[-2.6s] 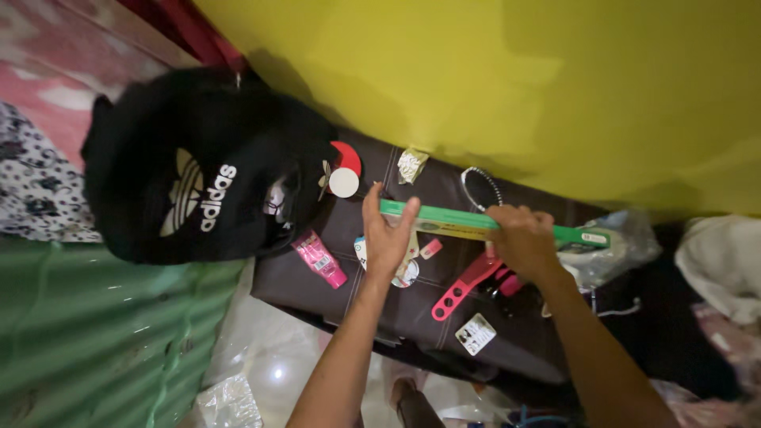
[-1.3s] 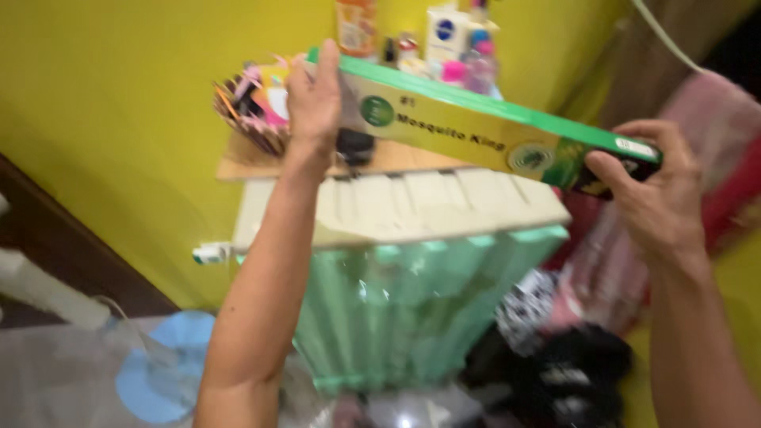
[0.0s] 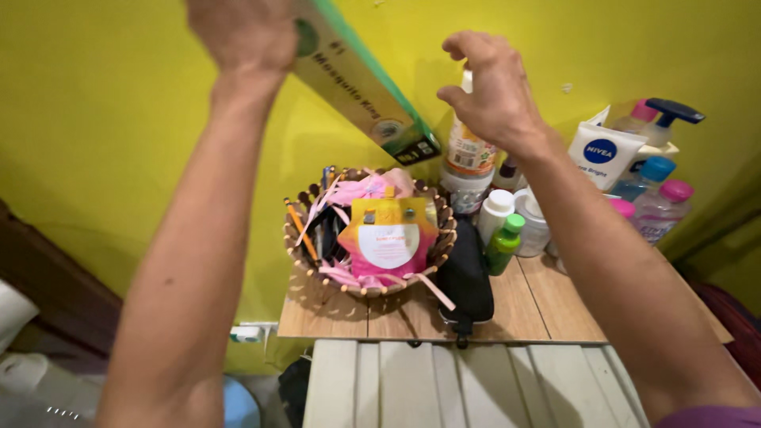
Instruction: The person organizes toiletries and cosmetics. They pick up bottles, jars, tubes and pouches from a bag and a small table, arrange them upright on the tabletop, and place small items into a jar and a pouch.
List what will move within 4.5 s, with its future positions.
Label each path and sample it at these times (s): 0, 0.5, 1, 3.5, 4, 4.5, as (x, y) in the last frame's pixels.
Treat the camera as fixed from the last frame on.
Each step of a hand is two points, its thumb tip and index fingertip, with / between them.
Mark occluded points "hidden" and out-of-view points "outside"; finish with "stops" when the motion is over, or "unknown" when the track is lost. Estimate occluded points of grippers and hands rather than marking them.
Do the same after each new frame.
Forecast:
long green and yellow Mosquito King box: hidden (390, 51) (421, 38) hidden hidden hidden
right hand: (446, 93)/(453, 52) (440, 77)/(463, 3) (426, 49)/(430, 15) unknown

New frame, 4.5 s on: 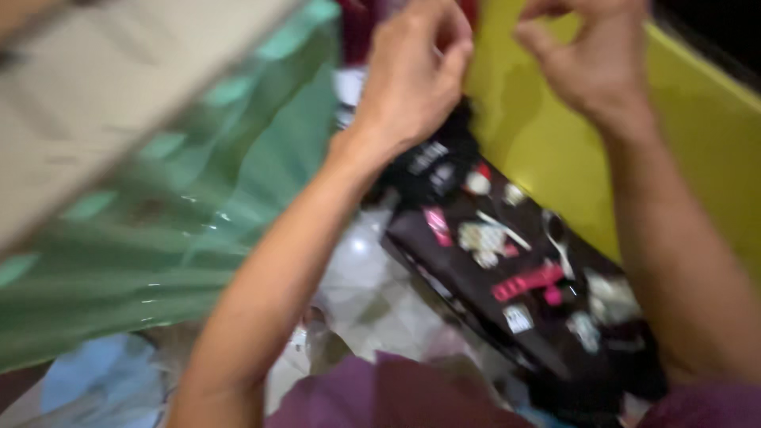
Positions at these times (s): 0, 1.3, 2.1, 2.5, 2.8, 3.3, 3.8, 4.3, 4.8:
pink tube: (438, 226) (466, 221) (516, 225) (511, 224) (509, 228) (485, 222) (493, 194) (532, 186) (525, 147)
white patterned pouch with blue zipper: (480, 239) (511, 234) (534, 225) (523, 228) (520, 230) (496, 220) (507, 201) (549, 197) (592, 175)
small pink and white bottle: (510, 251) (510, 251) (569, 213) (584, 203) (594, 191) (572, 165) hidden hidden hidden
small white jar: (477, 184) (477, 184) (477, 184) (477, 184) (477, 184) (477, 184) (504, 172) (552, 163) (540, 54)
round red tin: (482, 174) (482, 174) (482, 174) (482, 174) (482, 174) (482, 174) (501, 167) (530, 164) (480, 58)
left hand: (455, 44)/(445, 36) (477, 235)/(449, 222) (526, 228)/(513, 220) (521, 228)/(515, 219) (517, 231)/(511, 222) (493, 221)/(483, 212) (500, 202)/(492, 186) (534, 194)/(524, 167) (525, 145)/(522, 109)
right hand: (531, 46)/(536, 36) (511, 245)/(505, 218) (540, 226)/(537, 221) (549, 257)/(546, 242) (541, 236)/(547, 233) (511, 191)/(523, 179) (499, 180)/(510, 147) (540, 171)/(555, 149) (542, 95)/(542, 78)

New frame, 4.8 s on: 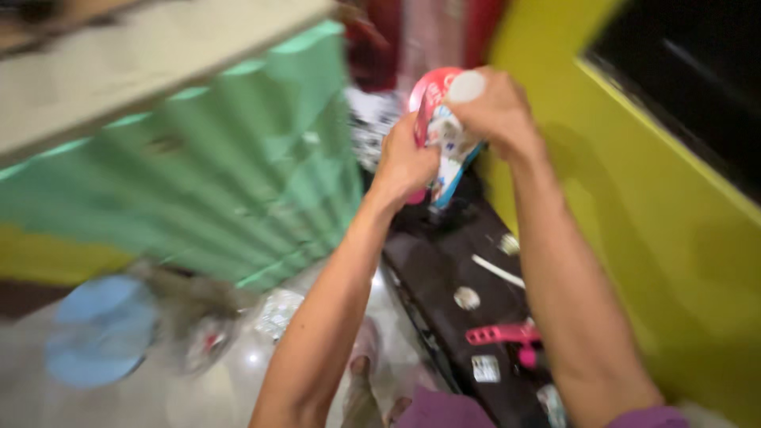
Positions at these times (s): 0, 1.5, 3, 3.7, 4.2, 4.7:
pink tube: (422, 140) outside outside outside outside outside
white patterned pouch with blue zipper: (451, 155) outside outside outside outside outside
small white jar: (466, 89) outside outside outside stops
round red tin: (438, 96) outside outside stops
left hand: (432, 146)/(435, 119) outside outside outside outside outside
right hand: (448, 109)/(456, 101) outside outside outside outside outside

